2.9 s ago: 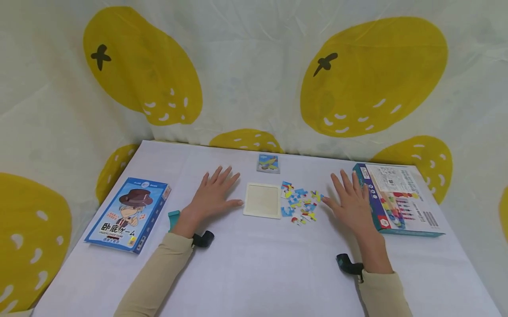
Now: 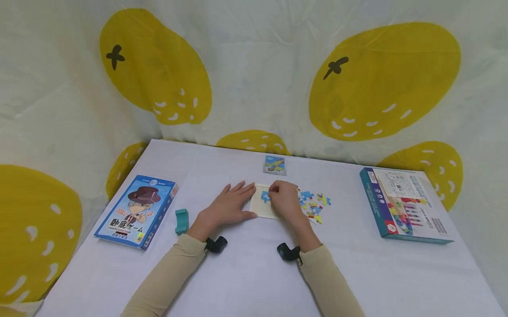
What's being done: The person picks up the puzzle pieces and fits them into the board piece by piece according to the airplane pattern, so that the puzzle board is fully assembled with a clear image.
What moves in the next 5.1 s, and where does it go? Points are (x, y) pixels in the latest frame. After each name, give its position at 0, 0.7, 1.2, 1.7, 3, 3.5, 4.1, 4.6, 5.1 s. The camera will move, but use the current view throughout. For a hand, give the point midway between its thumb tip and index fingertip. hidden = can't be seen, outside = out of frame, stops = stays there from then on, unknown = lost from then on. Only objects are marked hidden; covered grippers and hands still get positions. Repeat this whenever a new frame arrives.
blue sky edge puzzle piece: (306, 195) (306, 195) (306, 195) hidden (305, 193) (277, 193) (268, 191) stops
right hand: (274, 193) (269, 189) (275, 188) (308, 190) (307, 196) (285, 193) (277, 190) stops

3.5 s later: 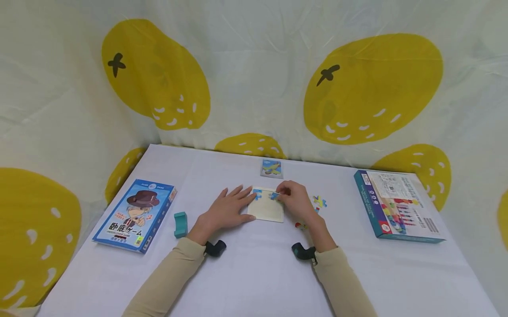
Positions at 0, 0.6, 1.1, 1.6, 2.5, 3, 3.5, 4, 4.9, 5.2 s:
blue sky edge puzzle piece: (274, 195) (265, 194) stops
blue puzzle piece with red airplane tail: (290, 192) (290, 192) (290, 192) (290, 192) (290, 192) (290, 192) (290, 192) (291, 191) (279, 194) (277, 194)
right hand: (282, 195) (274, 192) (272, 193) (273, 191) (297, 188) (316, 192) (303, 191) (296, 191) (285, 191) (281, 192)

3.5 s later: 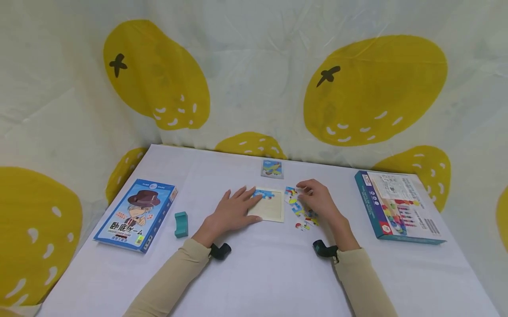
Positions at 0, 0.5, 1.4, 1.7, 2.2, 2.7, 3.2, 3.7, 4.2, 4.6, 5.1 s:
blue puzzle piece with red airplane tail: (291, 193) (291, 192) (279, 194) stops
right hand: (304, 192) (296, 192) (285, 191) (282, 192) (281, 195) (284, 195) (303, 192) (317, 202) (304, 210) stops

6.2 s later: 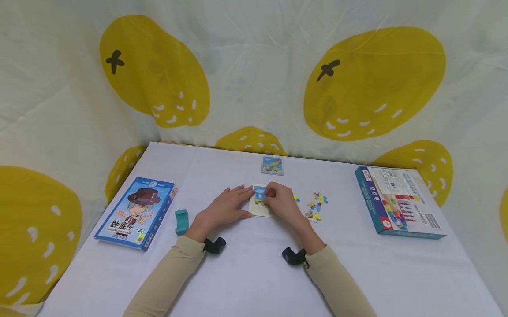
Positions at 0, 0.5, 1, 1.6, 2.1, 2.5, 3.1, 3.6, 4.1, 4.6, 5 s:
yellow and blue airplane body puzzle piece: (321, 198) (321, 198) (321, 198) (321, 198) (320, 199) (322, 199) (323, 200) (312, 197) (290, 196) (272, 195) (268, 198)
right hand: (269, 198) (266, 197) (269, 200) (292, 193) (324, 197) (326, 201) (329, 200) (320, 196) (297, 195) (277, 195) (273, 195)

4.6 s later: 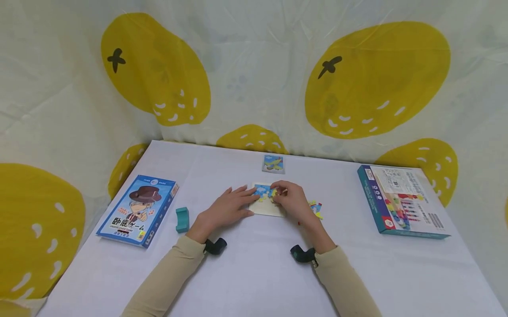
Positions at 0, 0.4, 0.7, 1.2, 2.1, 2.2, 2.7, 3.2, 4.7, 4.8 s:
blue and yellow airplane wing puzzle piece: (316, 207) (316, 207) (316, 207) (316, 207) hidden hidden hidden (316, 205) (273, 197) (272, 197)
right hand: (278, 194) (273, 193) (271, 194) (273, 194) (299, 190) (304, 190) (316, 200) (320, 205) (281, 197) (280, 197)

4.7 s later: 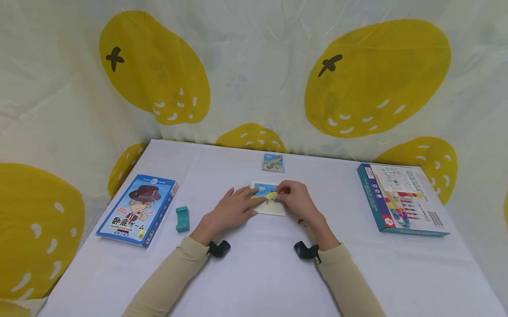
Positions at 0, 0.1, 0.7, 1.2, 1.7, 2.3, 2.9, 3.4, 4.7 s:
white puzzle piece with red airplane nose: (302, 222) (302, 222) (302, 222) (302, 222) (302, 222) (303, 224) (290, 212) (263, 205) (260, 207)
right hand: (281, 196) (280, 196) (281, 197) (299, 198) (315, 213) (310, 225) (295, 211) (271, 201) (301, 194)

